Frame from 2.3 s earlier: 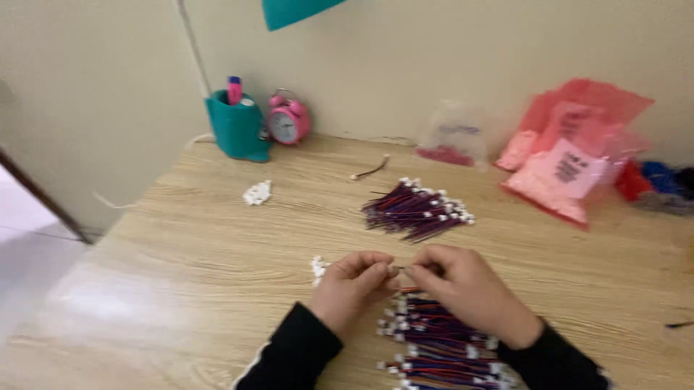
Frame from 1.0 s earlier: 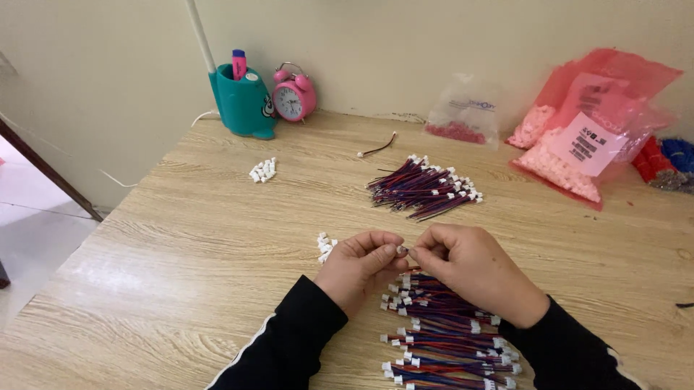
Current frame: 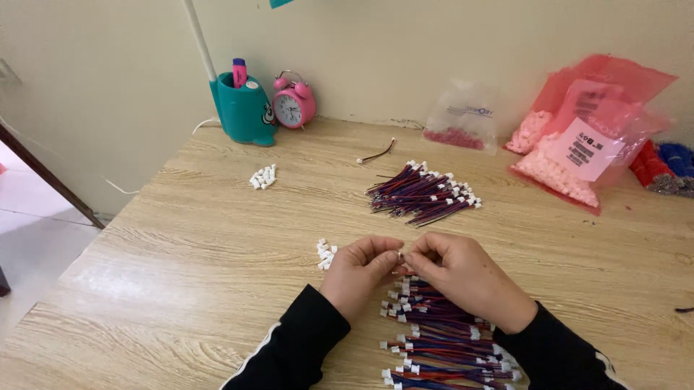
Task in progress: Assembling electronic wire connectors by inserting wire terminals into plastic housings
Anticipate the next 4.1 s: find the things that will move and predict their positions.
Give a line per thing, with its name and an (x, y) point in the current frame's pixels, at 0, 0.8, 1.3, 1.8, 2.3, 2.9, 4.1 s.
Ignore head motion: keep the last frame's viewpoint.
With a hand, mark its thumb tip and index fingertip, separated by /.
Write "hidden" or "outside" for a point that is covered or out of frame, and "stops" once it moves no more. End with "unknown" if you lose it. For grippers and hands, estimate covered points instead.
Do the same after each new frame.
multicolored wire lead with white connector: (407, 258) (420, 255) (402, 250) (404, 249) (403, 250) (416, 251) (428, 276)
small white plastic housing: (400, 255) (393, 251) (394, 250) (394, 250) (394, 250) (401, 254) (405, 277)
right hand: (409, 257)/(410, 263) (404, 259)/(401, 257) (405, 257)/(413, 260) (408, 254)/(415, 258) (407, 254)/(414, 260) (414, 253)/(415, 254) (478, 199)/(478, 197)

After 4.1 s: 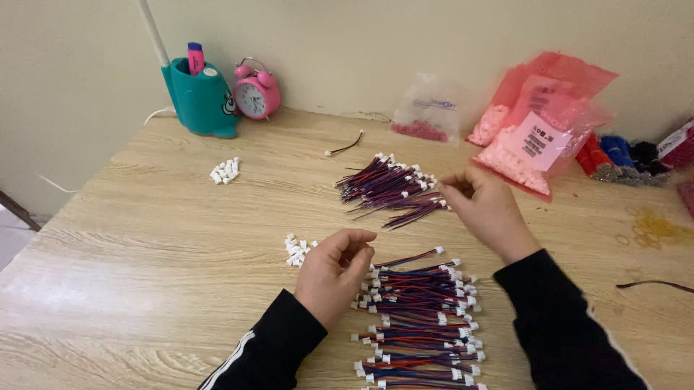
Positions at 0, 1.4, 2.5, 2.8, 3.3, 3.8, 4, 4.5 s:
multicolored wire lead with white connector: (418, 195) (376, 237) (376, 236) (386, 222) (375, 251) (381, 240) (379, 240) (376, 243)
left hand: (369, 249)/(375, 240) (374, 244)/(381, 249) (366, 241)/(370, 256) (356, 238)/(362, 245) (369, 257)/(366, 273) (363, 242)/(364, 243) stops
right hand: (441, 188)/(441, 186) (386, 236)/(378, 223) (386, 233)/(387, 238) (419, 207)/(417, 215) (379, 257)/(377, 251) (392, 241)/(395, 248) (389, 241)/(397, 252) (381, 244)/(382, 254)

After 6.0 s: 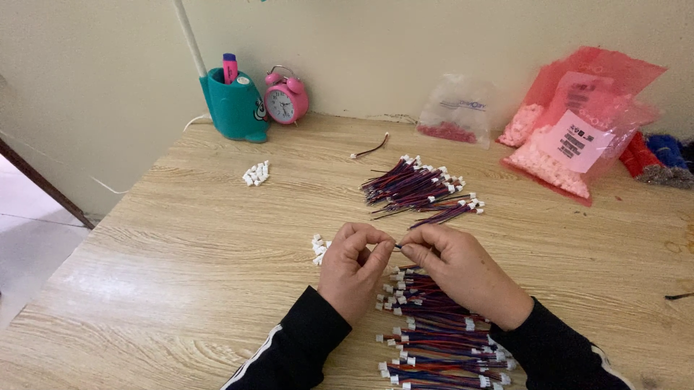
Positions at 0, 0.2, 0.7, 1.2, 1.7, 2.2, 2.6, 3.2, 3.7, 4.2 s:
multicolored wire lead with white connector: (399, 246) (400, 247) (401, 244) (398, 248) (400, 245) (400, 248) (410, 234) (405, 243) (402, 245) (407, 243)
left hand: (388, 242)/(391, 246) (391, 243)/(392, 250) (392, 244)/(395, 244) (390, 242)/(389, 253) (389, 245)/(394, 249) (388, 242)/(393, 246) (394, 242)/(396, 245) (365, 264)/(354, 242) (360, 253)/(346, 250) (390, 250)/(389, 241)
right hand: (404, 249)/(401, 252) (405, 246)/(407, 256) (408, 245)/(410, 255) (405, 249)/(407, 260) (407, 248)/(409, 257) (406, 250)/(404, 254) (415, 241)/(414, 244) (410, 247)/(409, 250) (408, 250)/(408, 253) (411, 245)/(413, 254)

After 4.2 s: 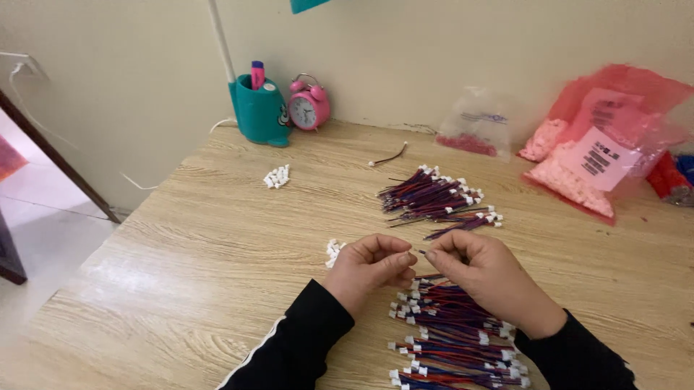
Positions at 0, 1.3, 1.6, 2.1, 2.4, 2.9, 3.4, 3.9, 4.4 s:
left hand: (407, 259)/(406, 250) (406, 260)/(407, 251) (405, 260)/(410, 252) (405, 260)/(409, 253) (406, 262)/(409, 254) (405, 261)/(409, 251) (408, 262)/(412, 257) (396, 250)/(402, 245) (398, 251)/(403, 247)
right hand: (429, 255)/(430, 264) (428, 265)/(426, 269) (429, 265)/(427, 269) (428, 266)/(428, 270) (426, 263)/(424, 266) (426, 264)/(422, 268) (421, 262)/(417, 266) (416, 262)/(413, 256) (416, 258)/(417, 260)

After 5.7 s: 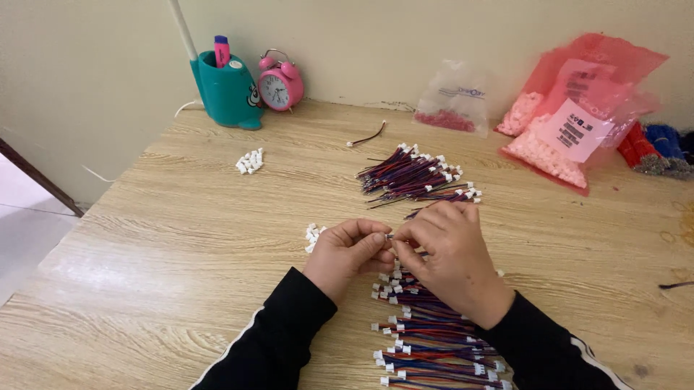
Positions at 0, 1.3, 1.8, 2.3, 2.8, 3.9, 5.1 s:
multicolored wire lead with white connector: (395, 236) (407, 257) stops
multicolored wire lead with white connector: hidden (438, 199) (397, 227) (415, 216) (403, 240) (397, 230) (398, 235)
left hand: (382, 237)/(387, 232) (399, 249)/(401, 256) (400, 236)/(394, 206) (378, 226)/(382, 225) (387, 241)/(391, 245) (383, 229)/(385, 229) (387, 225)/(391, 228)
right hand: (395, 237)/(398, 244) (465, 203)/(471, 201) (416, 232)/(416, 229) (442, 216)/(442, 200) (401, 244)/(396, 229) (409, 229)/(404, 239) (406, 236)/(405, 244)

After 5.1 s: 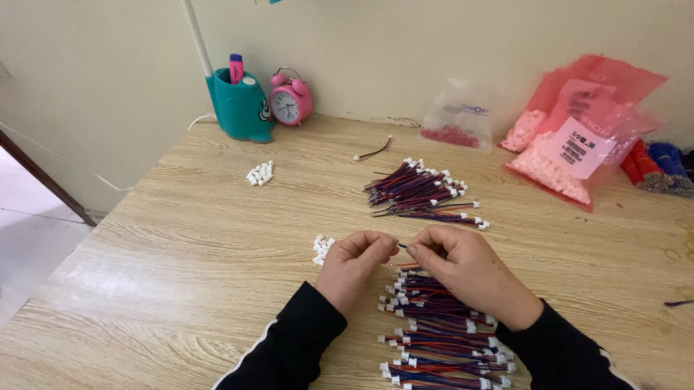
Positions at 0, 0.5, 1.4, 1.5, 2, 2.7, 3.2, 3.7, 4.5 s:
left hand: (393, 236)/(397, 239) (393, 240)/(395, 243) (392, 236)/(396, 245) (392, 240)/(394, 246) (394, 243)/(396, 246) (343, 248)/(343, 236) (353, 249)/(351, 243) (390, 250)/(389, 246) (387, 255)/(390, 246)
right hand: (411, 247)/(410, 255) (411, 247)/(409, 254) (412, 250)/(413, 253) (412, 251)/(410, 255) (412, 251)/(410, 255) (414, 253)/(413, 259) (412, 254)/(410, 260) (412, 251)/(417, 265) (412, 254)/(419, 267)

